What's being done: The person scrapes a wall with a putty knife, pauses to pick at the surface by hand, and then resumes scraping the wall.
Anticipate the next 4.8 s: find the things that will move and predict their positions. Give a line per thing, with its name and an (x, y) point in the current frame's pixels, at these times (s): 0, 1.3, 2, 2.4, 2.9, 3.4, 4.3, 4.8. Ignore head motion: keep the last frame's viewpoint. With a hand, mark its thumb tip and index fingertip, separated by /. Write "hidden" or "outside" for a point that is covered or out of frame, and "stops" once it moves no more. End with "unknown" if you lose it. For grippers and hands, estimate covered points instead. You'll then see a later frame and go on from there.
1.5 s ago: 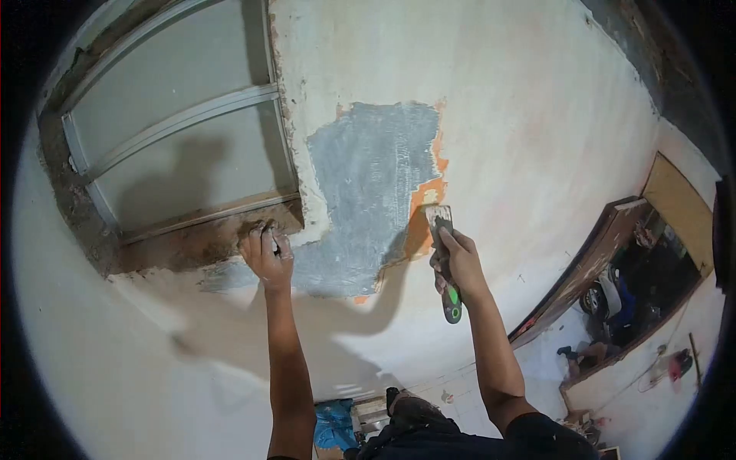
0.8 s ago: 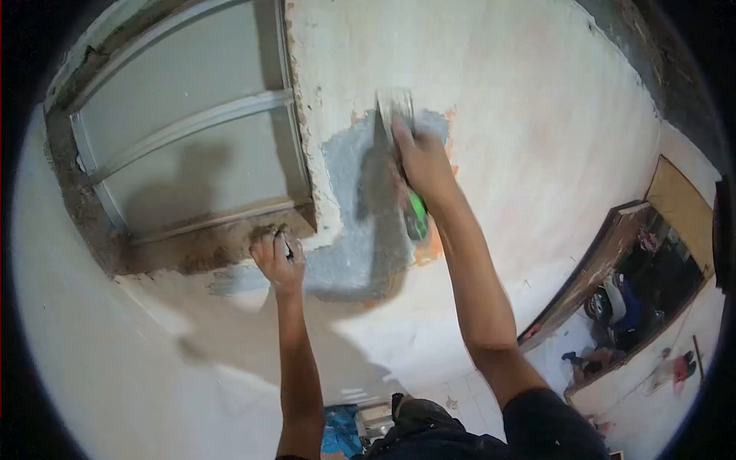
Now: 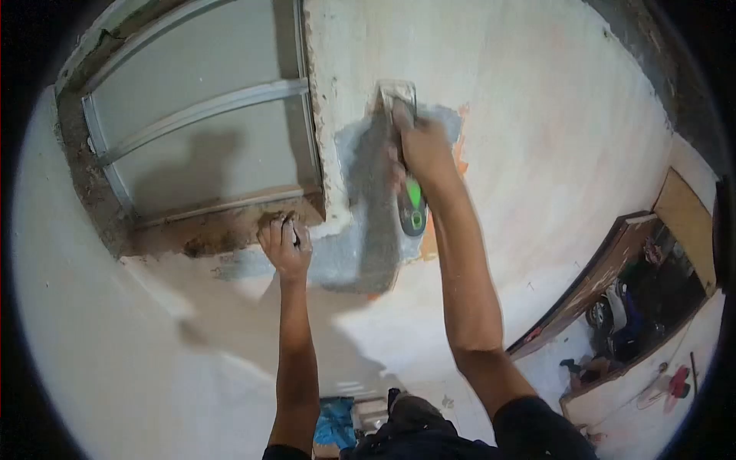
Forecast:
putty knife with green and black handle: (405, 152) (354, 175) (328, 156) (332, 159) (399, 211) (367, 166) (462, 403) (409, 329)
left hand: (295, 222)/(291, 217) (296, 222)/(291, 218) (296, 225)/(291, 223) (304, 216)/(300, 215) (295, 222)/(293, 219) (296, 225)/(293, 221) (297, 221)/(291, 213) (325, 232)/(300, 213)
right hand: (391, 121)/(384, 152) (335, 164)/(347, 185) (314, 122)/(319, 146) (320, 134)/(325, 139) (391, 181)/(389, 194) (342, 150)/(343, 168) (452, 401)/(453, 405) (411, 332)/(405, 321)

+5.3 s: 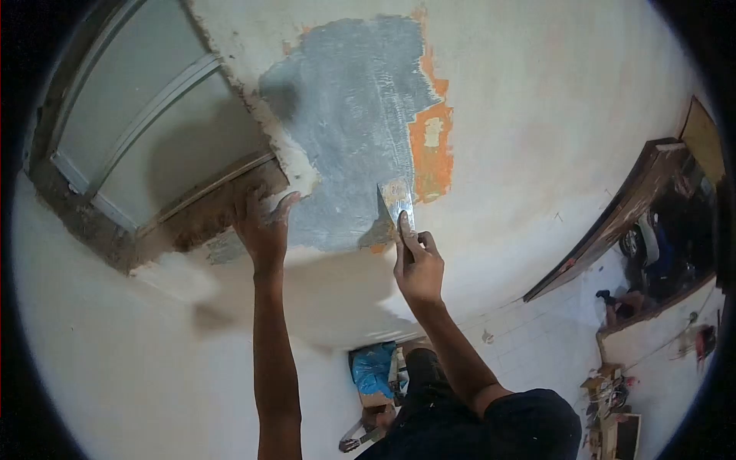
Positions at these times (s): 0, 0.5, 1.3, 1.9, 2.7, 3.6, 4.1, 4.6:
putty knife with green and black handle: (405, 228) (410, 244) (441, 245) (457, 229) (470, 158) (464, 148) (461, 178) (457, 199)
left hand: (296, 197)/(264, 187) (295, 199)/(262, 185) (293, 193)/(260, 187) (287, 194)/(256, 185) (285, 194)/(253, 188) (286, 194)/(251, 189) (280, 192)/(254, 185) (273, 195)/(250, 186)
right hand: (400, 242)/(402, 214) (406, 256)/(409, 229) (443, 238)/(434, 243) (458, 227)/(452, 216) (469, 168)/(470, 148) (459, 157)/(464, 157) (454, 186)/(461, 181) (449, 205)/(455, 203)

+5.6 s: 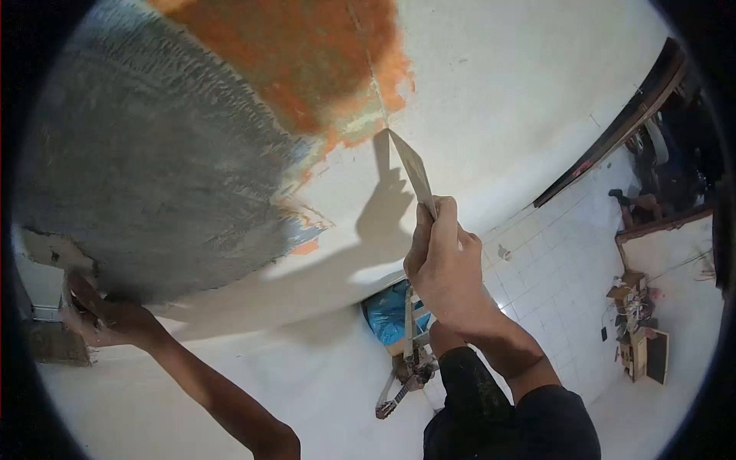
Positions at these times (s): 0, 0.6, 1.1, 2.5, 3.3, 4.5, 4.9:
putty knife with green and black handle: (428, 205) (405, 222) (395, 233) (367, 291) (366, 250) (292, 244) (334, 316)
left hand: (72, 282)/(69, 269) (79, 272)/(73, 269) (79, 274)/(75, 268) (95, 248)/(74, 254) (96, 258)/(75, 264) (107, 249)/(90, 261) (111, 242)/(88, 254)
right hand: (414, 218)/(422, 213) (390, 224)/(400, 214) (374, 228)/(373, 236) (357, 290)/(358, 299) (354, 246)/(363, 257) (269, 218)/(286, 257) (323, 315)/(338, 316)

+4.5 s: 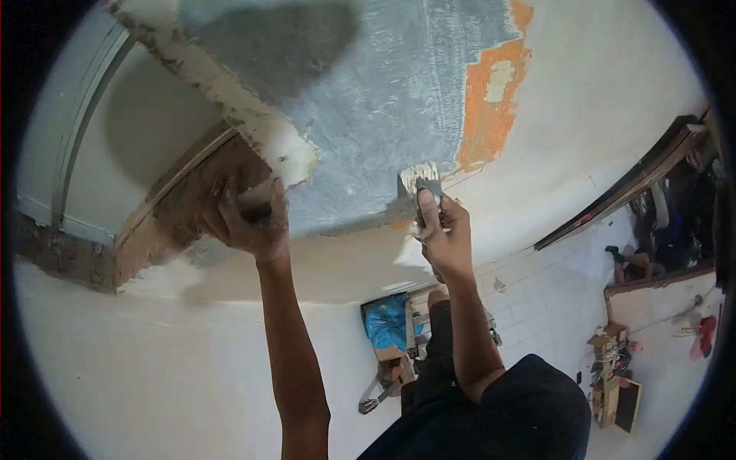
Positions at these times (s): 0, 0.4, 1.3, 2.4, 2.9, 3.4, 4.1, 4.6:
putty knife with green and black handle: (429, 209) (403, 274) (429, 239) (409, 242) (411, 244) (394, 228) (434, 240) (433, 237)
left hand: (280, 176)/(233, 180) (279, 172)/(233, 175) (271, 181)/(221, 180) (269, 177)/(221, 177) (269, 179)/(219, 179) (257, 178)/(224, 168) (239, 193)/(230, 172) (235, 208)/(224, 180)
right hand: (424, 193)/(419, 217) (398, 270)/(404, 276) (423, 229)/(419, 241) (402, 235)/(397, 246) (404, 232)/(400, 241) (381, 216)/(383, 222) (428, 229)/(424, 237) (424, 228)/(420, 229)

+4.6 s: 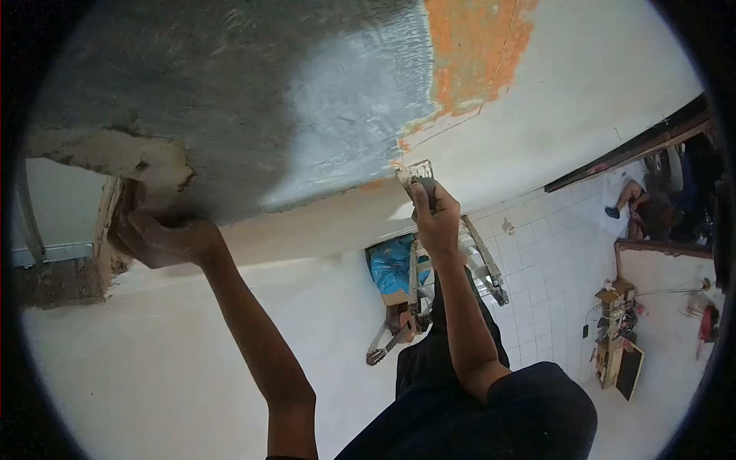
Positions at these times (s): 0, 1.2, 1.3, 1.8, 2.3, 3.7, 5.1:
putty knife with green and black handle: (424, 195) (418, 195) (417, 194) (359, 270) (435, 192) (432, 195) (439, 185)
left hand: (140, 226)/(137, 185) (149, 208)/(131, 189) (148, 210)/(128, 188) (139, 215)/(136, 175) (145, 214)/(139, 174) (167, 203)/(128, 200) (147, 216)/(138, 181)
right hand: (412, 185)/(408, 186) (407, 183)/(403, 180) (405, 183)/(402, 180) (345, 265)/(362, 258) (425, 181)/(418, 188) (420, 181)/(413, 189) (424, 170)/(422, 183)

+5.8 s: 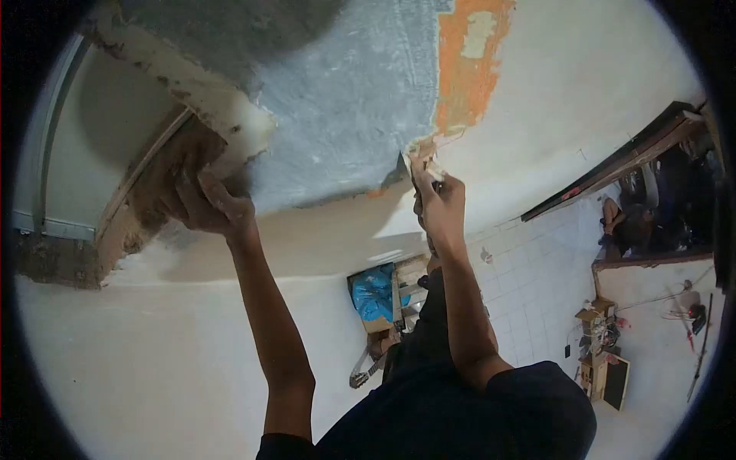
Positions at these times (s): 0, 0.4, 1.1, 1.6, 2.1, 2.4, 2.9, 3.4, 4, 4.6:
putty knife with green and black handle: (425, 190) (489, 253) (419, 206) (379, 168) (405, 210) (404, 206) (405, 202) (403, 210) (399, 207) (379, 206)
left hand: (201, 176)/(192, 155) (207, 167)/(199, 149) (204, 172)/(194, 152) (208, 173)/(188, 152) (206, 170)/(194, 152) (207, 167)/(192, 152) (213, 163)/(190, 155) (189, 173)/(181, 155) (192, 181)/(195, 177) (196, 176)/(189, 162)
right hand: (418, 164)/(418, 187) (486, 254)/(488, 239) (410, 194)/(411, 213) (370, 166)/(367, 171) (396, 198)/(411, 187) (394, 196)/(407, 189) (380, 193)/(389, 180) (392, 200)/(397, 207) (389, 195)/(388, 196) (365, 196)/(371, 192)

